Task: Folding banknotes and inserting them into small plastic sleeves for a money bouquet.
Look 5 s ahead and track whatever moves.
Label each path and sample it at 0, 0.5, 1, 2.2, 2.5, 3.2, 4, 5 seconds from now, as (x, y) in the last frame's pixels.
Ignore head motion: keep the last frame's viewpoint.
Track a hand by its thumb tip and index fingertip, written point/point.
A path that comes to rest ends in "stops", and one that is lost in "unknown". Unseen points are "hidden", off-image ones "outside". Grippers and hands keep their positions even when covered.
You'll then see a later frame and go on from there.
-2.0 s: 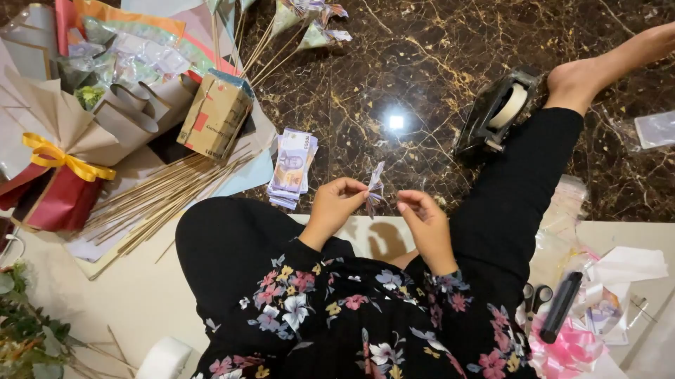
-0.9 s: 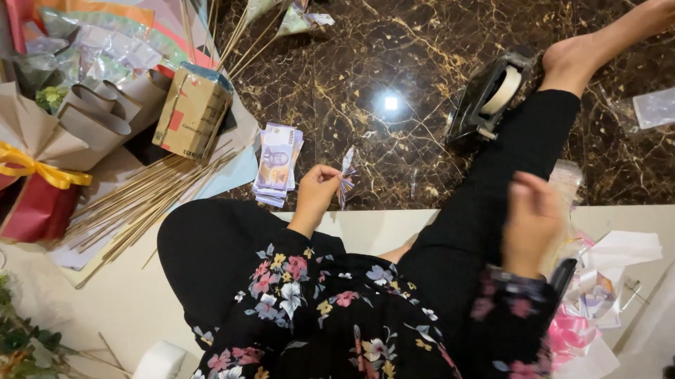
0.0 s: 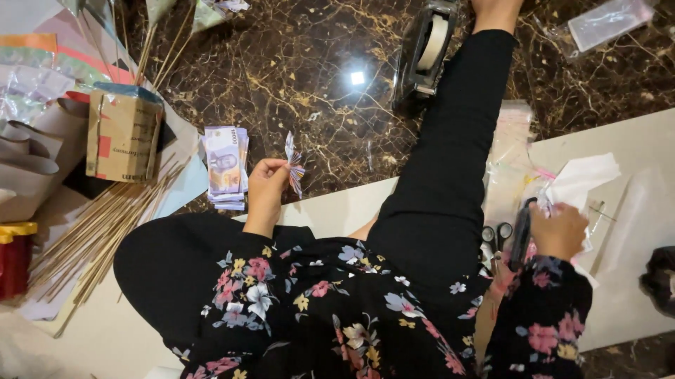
pleated purple banknote: (293, 165) (290, 166) (287, 167) (268, 166) (271, 167) (268, 167) (269, 168) (273, 170)
clear bag of plastic sleeves: (508, 187) (512, 180) (580, 174) (302, 166) (300, 167) (316, 172) stops
left hand: (287, 165)/(285, 165) (285, 165)/(283, 163) (282, 167)/(280, 166) (266, 163)/(261, 164) (270, 166)/(265, 165) (266, 166)/(262, 164) (267, 167)/(262, 166) (271, 169)/(267, 167)
right hand: (533, 204)/(555, 208) (515, 187)/(520, 190) (623, 172)/(624, 174) (347, 160)/(349, 146) (335, 180)/(350, 166) (364, 155)/(363, 148) (356, 160)/(361, 157) (356, 157)/(359, 151)

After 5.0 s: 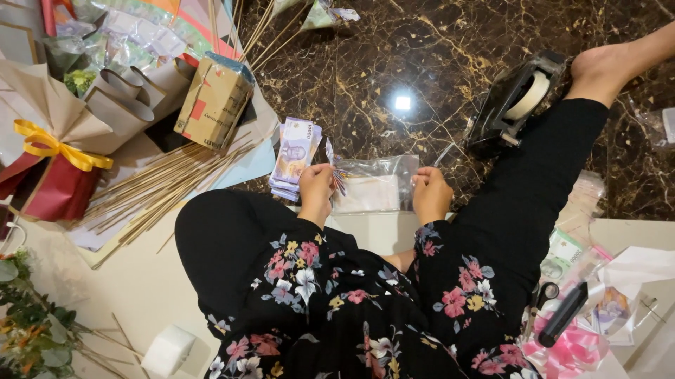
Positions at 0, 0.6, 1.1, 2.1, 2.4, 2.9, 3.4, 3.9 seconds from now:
pleated purple banknote: (334, 169) (335, 170) (334, 169) (334, 169) (335, 167) (340, 169) (388, 179) (360, 166)
clear bag of plastic sleeves: (373, 185) (370, 187) (375, 189) (372, 195) (368, 201) (373, 173) (368, 159) (355, 158)
left hand: (333, 168)/(329, 165) (334, 168)/(329, 166) (332, 168)/(328, 166) (332, 168)/(328, 166) (332, 168)/(329, 165) (338, 168)/(334, 166) (382, 190)/(382, 188) (354, 169)/(352, 162)
right hand: (415, 179)/(419, 175) (413, 180)/(414, 178) (413, 184)/(411, 185) (390, 190)/(393, 186) (382, 191)/(387, 182) (392, 190)/(396, 174) (381, 180)/(375, 175) (384, 175)/(373, 162)

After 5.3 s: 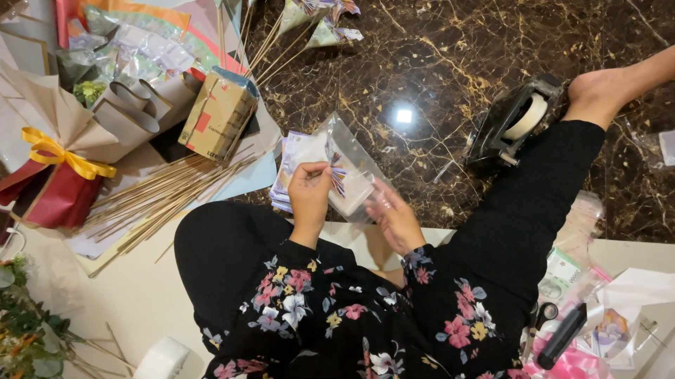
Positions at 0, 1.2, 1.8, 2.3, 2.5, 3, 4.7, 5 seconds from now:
pleated purple banknote: (334, 169) (359, 181) (336, 172) (316, 162) (316, 162) (302, 161) (339, 175) (344, 175)
clear bag of plastic sleeves: (348, 171) (359, 183) (350, 173) (328, 160) (322, 158) (322, 152) (444, 156) (444, 158)
left hand: (327, 169)/(324, 166) (352, 182)/(349, 175) (327, 172)/(324, 168) (313, 165)/(308, 162) (312, 164)/(308, 161) (297, 161)/(291, 162) (333, 175)/(330, 173) (337, 173)/(334, 172)
right hand: (381, 196)/(378, 179) (379, 197)/(373, 187) (385, 197)/(383, 178) (378, 204)/(378, 184) (388, 204)/(391, 187) (372, 201)/(367, 189) (478, 183)/(481, 188) (565, 168)/(549, 161)

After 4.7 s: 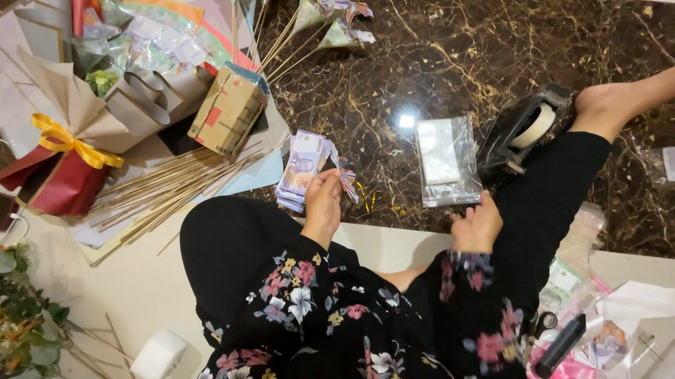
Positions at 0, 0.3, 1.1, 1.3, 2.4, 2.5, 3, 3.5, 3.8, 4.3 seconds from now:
pleated purple banknote: (344, 175) (349, 175) (351, 174) (353, 171) (375, 187) (381, 190) (389, 199) (371, 177) (352, 168) (363, 177)
left hand: (338, 174)/(334, 173) (342, 173)/(339, 172) (345, 172)/(343, 171) (348, 171)/(346, 170) (373, 191)/(371, 183) (377, 195)/(376, 187) (382, 201)/(382, 195) (365, 190)/(365, 184) (350, 174)/(348, 172) (364, 178)/(359, 178)
right hand: (481, 189)/(484, 194) (571, 176)/(554, 169) (626, 57)/(635, 54) (611, 92)/(602, 96) (399, 196)/(397, 188) (393, 198)/(396, 184) (385, 200)/(387, 193) (397, 198)/(399, 185) (388, 206)/(390, 201) (371, 204)/(375, 204)

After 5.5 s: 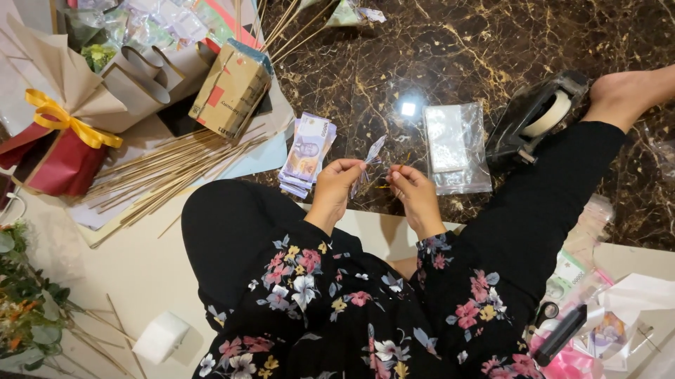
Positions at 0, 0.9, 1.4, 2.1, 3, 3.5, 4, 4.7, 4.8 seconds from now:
pleated purple banknote: (367, 161) (383, 166) (386, 165) (388, 174) stops
gold twist tie: (384, 176) (377, 173) (380, 172) (381, 185) (385, 185) (389, 190) (383, 183) stops
left hand: (365, 165)/(361, 161) (374, 176)/(372, 167) (379, 176)/(377, 168) (383, 179)/(375, 173) (381, 184)/(383, 170) (384, 188)/(386, 175) (383, 182)/(383, 172) stops
right hand: (393, 172)/(394, 165) (383, 179)/(382, 172) (387, 177)/(384, 171) (387, 182)/(387, 183) (389, 178)/(392, 173) (389, 178)/(391, 170) (386, 179)/(389, 177) stops

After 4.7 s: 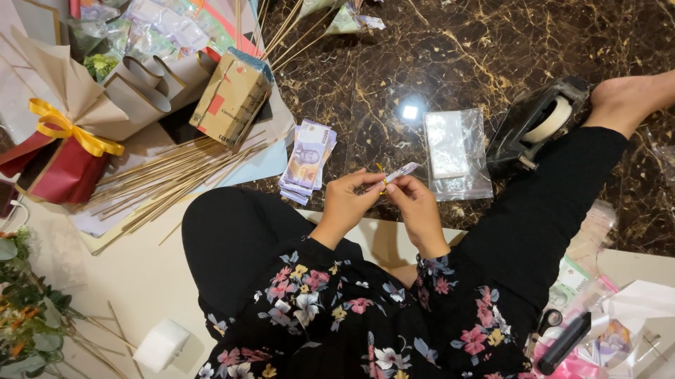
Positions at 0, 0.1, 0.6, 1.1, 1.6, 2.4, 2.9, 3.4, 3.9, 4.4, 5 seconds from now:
pleated purple banknote: (391, 177) (391, 177) (390, 179) (390, 181) (387, 181) (384, 182) (389, 179) (389, 179) (389, 182) (383, 186) (381, 186)

